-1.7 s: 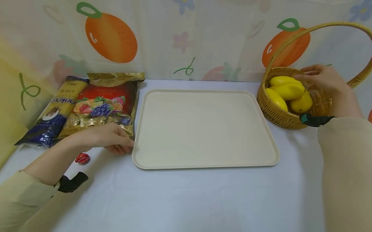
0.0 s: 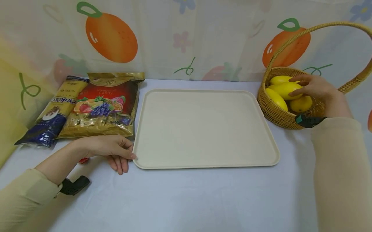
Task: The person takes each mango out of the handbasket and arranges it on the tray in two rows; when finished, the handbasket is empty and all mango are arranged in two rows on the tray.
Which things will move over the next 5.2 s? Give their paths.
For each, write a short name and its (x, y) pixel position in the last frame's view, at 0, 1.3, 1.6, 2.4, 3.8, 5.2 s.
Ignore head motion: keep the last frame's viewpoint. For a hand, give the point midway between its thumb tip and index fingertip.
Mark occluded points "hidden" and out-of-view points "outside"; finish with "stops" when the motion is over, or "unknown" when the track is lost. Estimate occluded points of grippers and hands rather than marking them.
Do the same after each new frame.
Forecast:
yellow mango: (288, 90) (297, 75) (290, 77) (237, 86) (198, 100) (185, 101)
right hand: (284, 86) (301, 75) (295, 77) (239, 86) (196, 99) (182, 97)

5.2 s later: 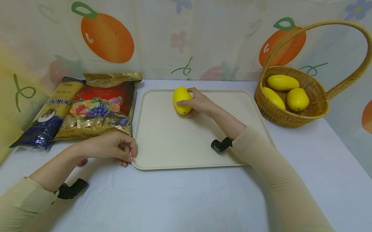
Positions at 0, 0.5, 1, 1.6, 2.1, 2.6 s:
right hand: (179, 97) (180, 97) (184, 98) (195, 88) (226, 63) unknown

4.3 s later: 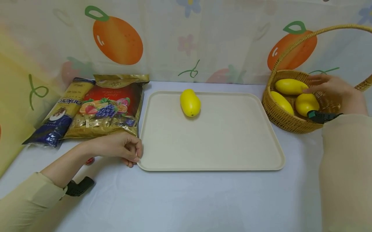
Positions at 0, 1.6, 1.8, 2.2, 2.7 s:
yellow mango: (307, 104) hidden (305, 102) (307, 85) hidden

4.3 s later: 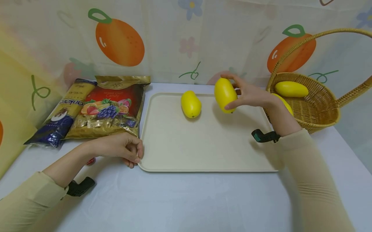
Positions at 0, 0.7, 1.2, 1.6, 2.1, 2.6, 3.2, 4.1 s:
yellow mango: (226, 95) (215, 98) (212, 102) stops
right hand: (219, 91) (208, 94) (205, 97) (204, 98) (204, 97) (205, 96) (214, 90) unknown

